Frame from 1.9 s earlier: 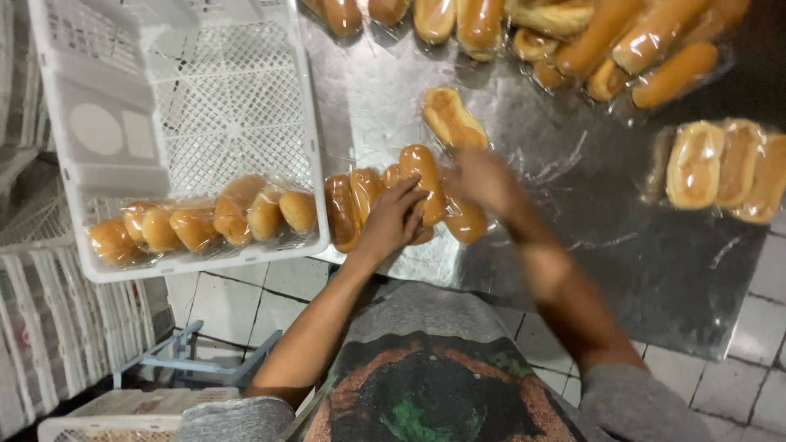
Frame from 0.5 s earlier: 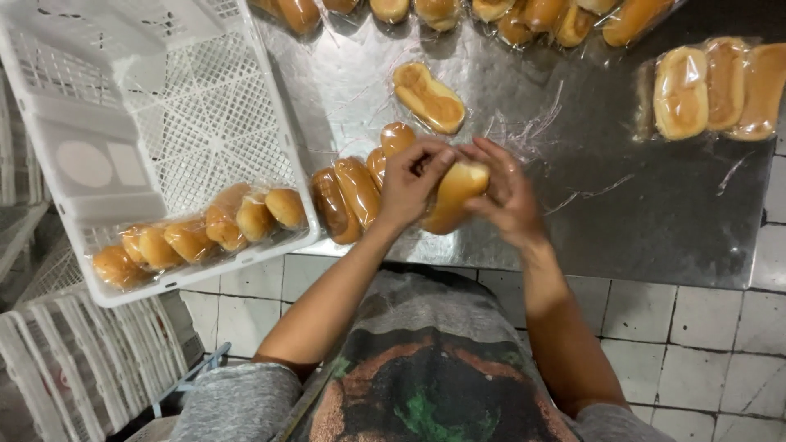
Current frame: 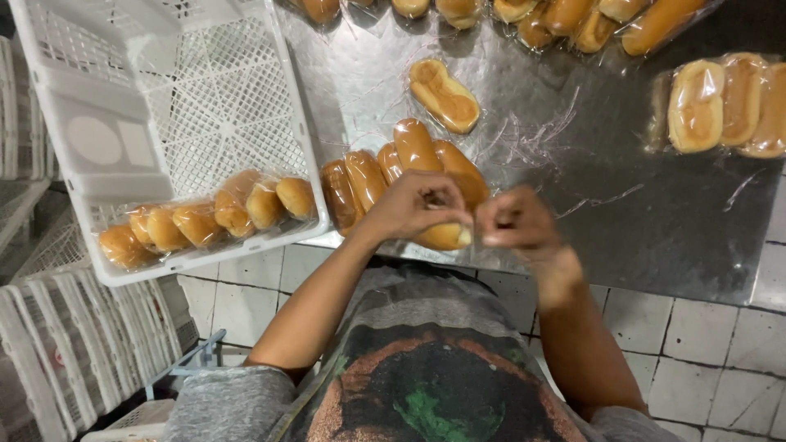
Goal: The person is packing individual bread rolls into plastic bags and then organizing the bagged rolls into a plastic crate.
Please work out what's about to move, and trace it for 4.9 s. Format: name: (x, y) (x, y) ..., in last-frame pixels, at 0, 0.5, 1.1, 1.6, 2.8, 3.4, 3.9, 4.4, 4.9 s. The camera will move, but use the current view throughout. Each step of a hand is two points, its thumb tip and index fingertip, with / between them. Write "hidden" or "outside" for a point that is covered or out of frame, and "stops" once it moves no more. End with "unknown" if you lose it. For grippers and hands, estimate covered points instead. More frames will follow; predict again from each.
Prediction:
bagged golden bread roll: (440, 233) (439, 244) (457, 249) (451, 191) (431, 221) (435, 142) (426, 134) (434, 139) (434, 139)
bagged golden bread roll: hidden hidden hidden hidden hidden hidden hidden (495, 65) (461, 177)
left hand: (467, 222)/(461, 212) (472, 247)/(469, 231) (480, 262)/(476, 249) (432, 177)/(427, 175) (406, 238)/(405, 240) (438, 181)/(425, 143) (431, 186)/(444, 170) (437, 127)/(439, 111) (456, 142)/(456, 130)
right hand: (487, 246)/(496, 238) (470, 246)/(474, 246) (478, 263)/(481, 254) (588, 209)/(596, 182) (455, 248)/(456, 248) (449, 206)/(458, 187) (509, 23)/outside (512, 93)/(512, 107) (453, 204)/(468, 157)

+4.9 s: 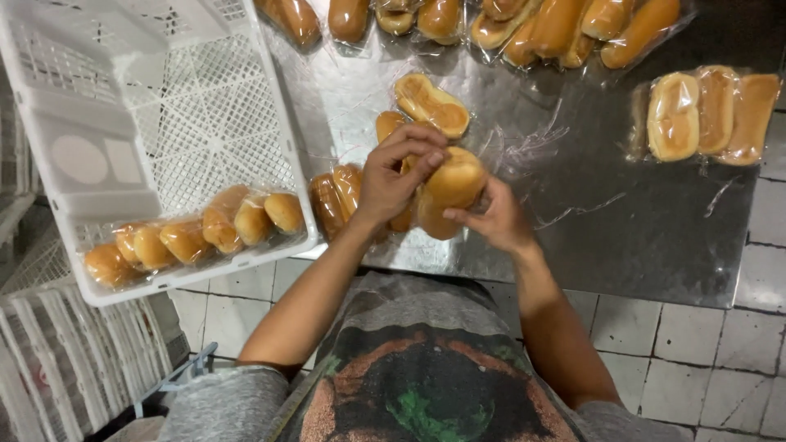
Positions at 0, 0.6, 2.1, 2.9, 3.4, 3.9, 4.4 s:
bagged golden bread roll: (450, 190) (421, 247) (429, 173) (349, 164) (357, 158) stops
bagged golden bread roll: hidden hidden hidden hidden hidden (498, 89) (441, 197)
left hand: (443, 157)/(444, 145) (455, 238)/(449, 224) (408, 206)/(400, 203) (381, 181)/(354, 170) (421, 217)/(420, 194) (453, 178)/(454, 126) (431, 175)/(452, 151)
right hand: (442, 217)/(456, 170) (451, 229)/(452, 234) (440, 210)/(459, 203) (412, 197)/(422, 157) (501, 58)/(522, 30) (528, 102)/(527, 95) (475, 193)/(475, 153)

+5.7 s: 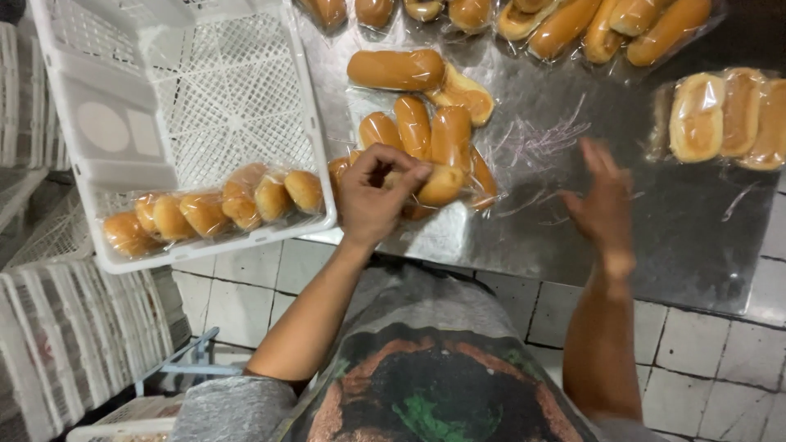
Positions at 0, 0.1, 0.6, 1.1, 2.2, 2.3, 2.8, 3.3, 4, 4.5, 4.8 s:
bagged golden bread roll: (435, 187) (452, 189) (470, 168) (440, 157) (413, 137) (411, 131) (419, 106) (416, 117) (408, 138) stops
wide bagged golden bread roll: hidden hidden hidden hidden hidden hidden outside (426, 129) (438, 202) (425, 258) (407, 204)
left hand: (430, 172)/(412, 168) (448, 175)/(432, 172) (443, 146)/(431, 149) (425, 190)/(421, 177) (428, 162)/(395, 133) (430, 163)/(396, 132) (410, 137)/(397, 113) (421, 104)/(415, 91) (420, 161)/(429, 157) (450, 240)/(445, 229) (387, 167)/(377, 170)
right hand: (555, 219)/(583, 154) (505, 221)/(545, 144) (512, 164)/(520, 176) (458, 194)/(464, 189) (449, 189)/(464, 145) (449, 189)/(456, 153) (438, 8)/outside (461, 182)/(466, 123) (470, 184)/(459, 174) (456, 258)/(465, 247) (541, 196)/(554, 174)

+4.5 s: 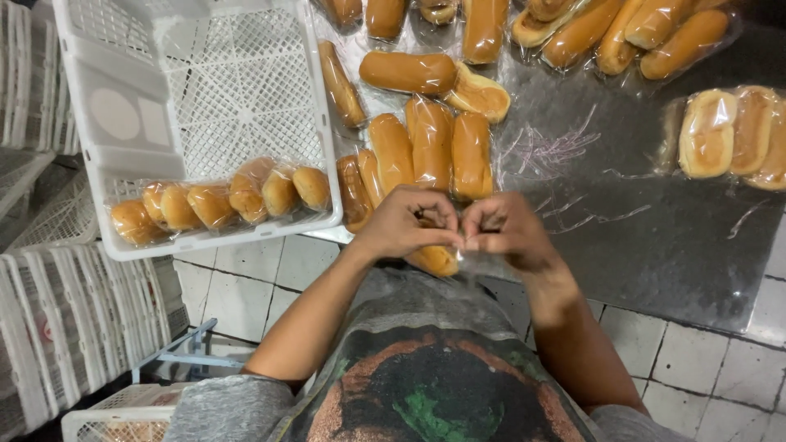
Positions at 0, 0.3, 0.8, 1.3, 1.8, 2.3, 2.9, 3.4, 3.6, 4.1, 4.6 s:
bagged golden bread roll: (472, 155) (472, 155) (472, 155) (472, 155) (472, 155) (472, 155) (477, 160) (405, 157) (399, 155) (368, 127) (306, 137)
bagged golden bread roll: (391, 152) (391, 152) (391, 152) (391, 152) hidden hidden hidden (390, 181) (391, 187) (346, 147) (182, 105)
bagged golden bread roll: (430, 145) (430, 145) (430, 145) (430, 145) (430, 145) (446, 135) (453, 158) (459, 176) (459, 176) (459, 176) (430, 124)
wide bagged golden bread roll: (432, 255) (416, 201) (447, 177) (452, 156) (398, 133) (376, 130) (394, 153) (360, 182) (351, 194) (303, 164) (135, 143)
long bagged golden bread roll: (408, 72) (408, 72) (408, 72) (408, 72) (408, 72) (408, 72) (408, 72) (406, 72) (410, 63) (390, 107) (336, 126)
left hand: (459, 239)/(454, 227) (398, 163)/(388, 166) (433, 123)/(421, 126) (428, 191)/(417, 177) (427, 173)/(397, 153) (395, 155)/(367, 136) (382, 152)/(384, 143) (336, 184)/(374, 168) (325, 205)/(352, 182) (299, 189)/(317, 164) (113, 176)/(121, 145)
right hand: (464, 257)/(473, 247) (551, 199)/(564, 177) (513, 146)/(493, 148) (459, 189)/(468, 187) (433, 188)/(432, 172) (452, 167)/(478, 133) (466, 177)/(489, 158) (429, 90)/(440, 66) (420, 82)/(442, 61) (424, 152)/(412, 106) (427, 137)/(457, 120)

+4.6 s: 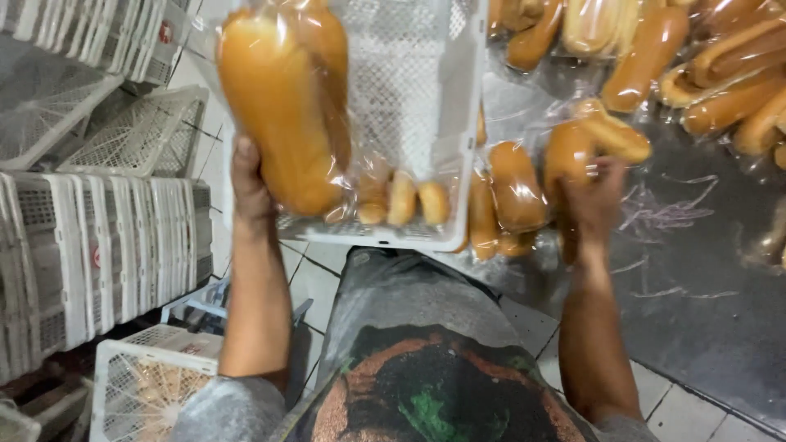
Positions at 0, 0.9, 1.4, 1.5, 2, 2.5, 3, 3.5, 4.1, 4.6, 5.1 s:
bagged golden bread roll: (443, 147) (300, 129) hidden hidden hidden hidden hidden hidden hidden hidden hidden
bagged golden bread roll: (322, 80) (298, 135) (302, 143) (302, 144) (306, 152) (300, 151) (292, 129) stops
bagged golden bread roll: (569, 166) (355, 120) (360, 119) (366, 123) (368, 133) (369, 124) (380, 141) hidden hidden hidden hidden
wide bagged golden bread roll: (280, 113) (258, 132) stops
long bagged golden bread roll: (466, 139) (342, 140) (347, 120) (353, 120) (358, 123) (357, 132) (358, 140) hidden hidden hidden hidden
bagged golden bread roll: (517, 185) (517, 185) (517, 185) (517, 185) (517, 185) (517, 185) (515, 147) (543, 108) (369, 76) (427, 87) (401, 69)
bagged golden bread roll: hidden hidden hidden hidden hidden hidden hidden hidden (510, 89) (530, 76) (415, 73)
bagged golden bread roll: hidden (491, 197) (491, 197) (491, 197) (491, 197) (491, 197) (491, 197) hidden hidden hidden (450, 84)
left hand: (250, 141)/(261, 109) (335, 122)/(326, 115) (324, 152)/(332, 114) (325, 143)/(328, 116) (347, 160)/(364, 112) (355, 160)/(370, 128) (372, 119)/(390, 99) (440, 114)/(459, 71) (354, 61)/(361, 56) (421, 74)/(400, 71) (405, 71)/(409, 48)
right hand: (554, 174)/(594, 167) (333, 151)/(384, 107) (336, 136)/(362, 114) (337, 139)/(366, 123) (352, 165)/(385, 129) (346, 152)/(383, 107) (513, 159)/(541, 123) (543, 145)/(564, 112) (524, 124)/(542, 84) (554, 135)/(565, 93) (404, 184)/(453, 108)

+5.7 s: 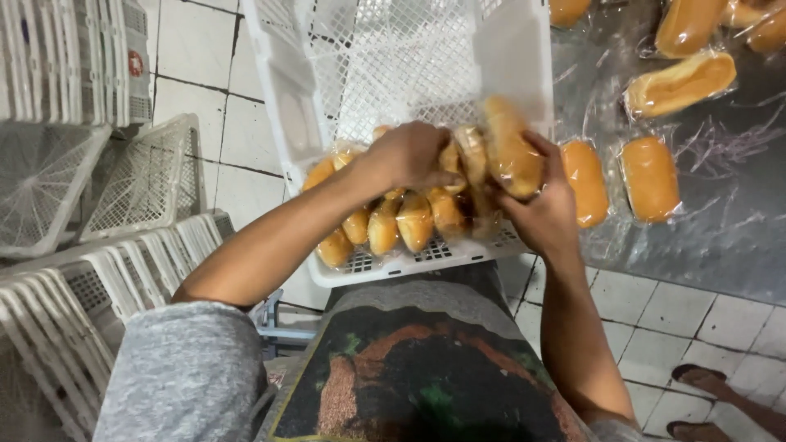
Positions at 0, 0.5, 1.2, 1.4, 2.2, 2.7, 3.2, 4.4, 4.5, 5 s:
bagged golden bread roll: (513, 150) (499, 127) hidden hidden (497, 135) stops
bagged golden bread roll: (583, 183) (583, 183) (583, 183) (583, 183) (583, 183) (605, 178) (660, 165) (623, 138) (624, 129) (634, 123)
bagged golden bread roll: (650, 178) (650, 178) (650, 178) (650, 178) (650, 178) (650, 178) (707, 160) (639, 147) (642, 136) (644, 132)
bagged golden bread roll: hidden hidden hidden hidden hidden (629, 202) (585, 172) (587, 129) (586, 121) (595, 115)
bagged bread roll with pale underside: (680, 85) (680, 85) (680, 85) (680, 85) (680, 85) (680, 85) (680, 85) (684, 86) (689, 101) (631, 130)
left hand: (455, 172)/(446, 140) (440, 162)/(438, 135) (398, 168)/(410, 114) (400, 192)/(405, 134) (460, 146)/(450, 111) (647, 217)/(650, 184) (595, 205)/(558, 168) (650, 156)/(564, 127) (647, 151)/(566, 123) (674, 151)/(585, 110)
right hand: (480, 176)/(536, 122) (481, 160)/(516, 163) (447, 173)/(445, 111) (443, 179)/(437, 134) (523, 146)/(521, 108) (601, 191)/(624, 159) (661, 173)/(685, 148) (691, 109)/(690, 81) (701, 110)/(690, 101) (644, 129)/(643, 121)

